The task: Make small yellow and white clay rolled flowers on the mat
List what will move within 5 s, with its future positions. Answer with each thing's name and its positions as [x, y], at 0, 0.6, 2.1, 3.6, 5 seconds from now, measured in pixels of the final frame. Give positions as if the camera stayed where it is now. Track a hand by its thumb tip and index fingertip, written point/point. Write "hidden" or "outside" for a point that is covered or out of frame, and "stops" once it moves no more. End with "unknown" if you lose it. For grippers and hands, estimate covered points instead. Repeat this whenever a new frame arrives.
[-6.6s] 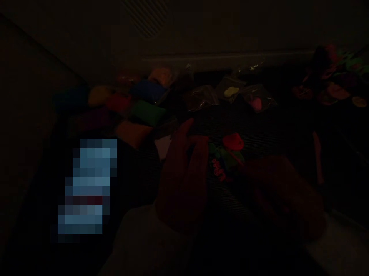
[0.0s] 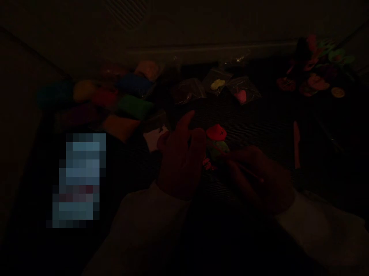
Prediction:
thin pink sculpting stick: [244, 168] [245, 171] [243, 171] [252, 174] [249, 173]
right hand: [230, 166]/[224, 160] [232, 170]/[225, 162] [231, 169]/[222, 161] [245, 177]/[239, 174] [244, 178]/[238, 174]

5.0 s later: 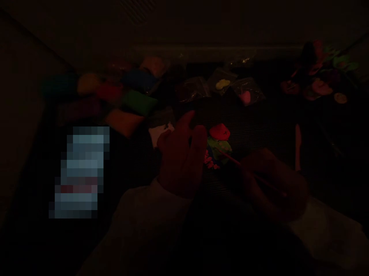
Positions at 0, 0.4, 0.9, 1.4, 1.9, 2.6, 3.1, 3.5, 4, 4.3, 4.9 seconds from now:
thin pink sculpting stick: [251, 172] [250, 172] [240, 165] [266, 174] [261, 140] [260, 141] [259, 140] [259, 140] [259, 138] [258, 139] [266, 142]
left hand: [201, 127]/[201, 118] [201, 127]/[197, 112] [202, 127]/[202, 112] [211, 139]/[186, 108] [218, 170]/[196, 126] [219, 166]/[193, 124] [220, 164]/[195, 122] [218, 159]/[196, 116] [222, 159]/[204, 114] [206, 164]/[188, 130] [197, 166]/[193, 148]
right hand: [246, 177]/[240, 174] [243, 176]/[238, 170] [238, 174]/[227, 167] [260, 181]/[259, 180] [261, 164]/[257, 151] [262, 164]/[257, 153] [260, 164]/[257, 153] [261, 164]/[256, 153] [261, 162]/[258, 151] [261, 160]/[257, 150] [264, 161]/[258, 151]

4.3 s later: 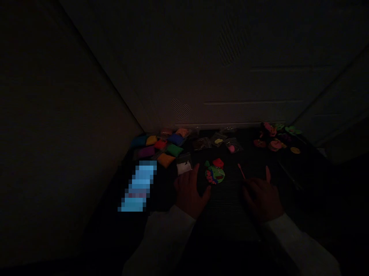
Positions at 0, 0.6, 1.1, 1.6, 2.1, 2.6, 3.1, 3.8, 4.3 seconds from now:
multicolored clay landscape piece: [215, 172] [215, 172] [215, 172] [215, 172] [215, 172] [216, 171] [219, 177] [229, 192] [236, 201]
left hand: [208, 186]/[199, 165] [203, 187]/[201, 176] [200, 161]/[199, 156] [195, 164]/[200, 163] [194, 162]/[200, 166] [194, 163]/[200, 167] [194, 164]/[201, 166] [209, 176]/[216, 173] [209, 182]/[218, 175]
right hand: [245, 188]/[243, 181] [246, 187]/[243, 181] [237, 171]/[234, 165] [238, 165]/[232, 163] [233, 160]/[228, 160] [225, 157]/[221, 156] unknown

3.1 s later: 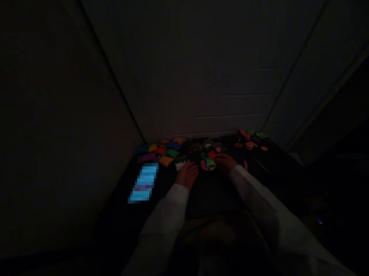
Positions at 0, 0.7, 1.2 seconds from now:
left hand: [189, 161]/[195, 163] [200, 162]/[204, 159] [199, 162]/[205, 156]

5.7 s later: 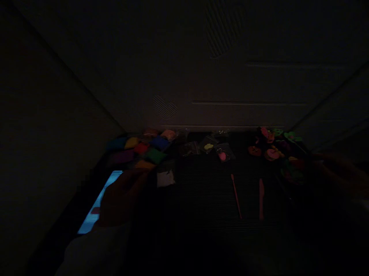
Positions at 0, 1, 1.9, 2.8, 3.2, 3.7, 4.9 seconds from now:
clear bag of pink clay: [224, 153] [224, 156] [190, 179] [193, 179] [191, 182] [190, 180] [225, 168]
left hand: [144, 184]/[141, 180] [168, 181]/[169, 171] [187, 181]/[189, 178] [192, 179]/[191, 176] [191, 179]/[192, 176] [188, 175]/[187, 172] [184, 174]/[188, 172]
right hand: [312, 164]/[309, 158] [228, 160]/[231, 154] [202, 176]/[203, 162] [199, 176]/[202, 173] [200, 178]/[207, 180] [201, 181]/[205, 183] [229, 157]/[234, 153]

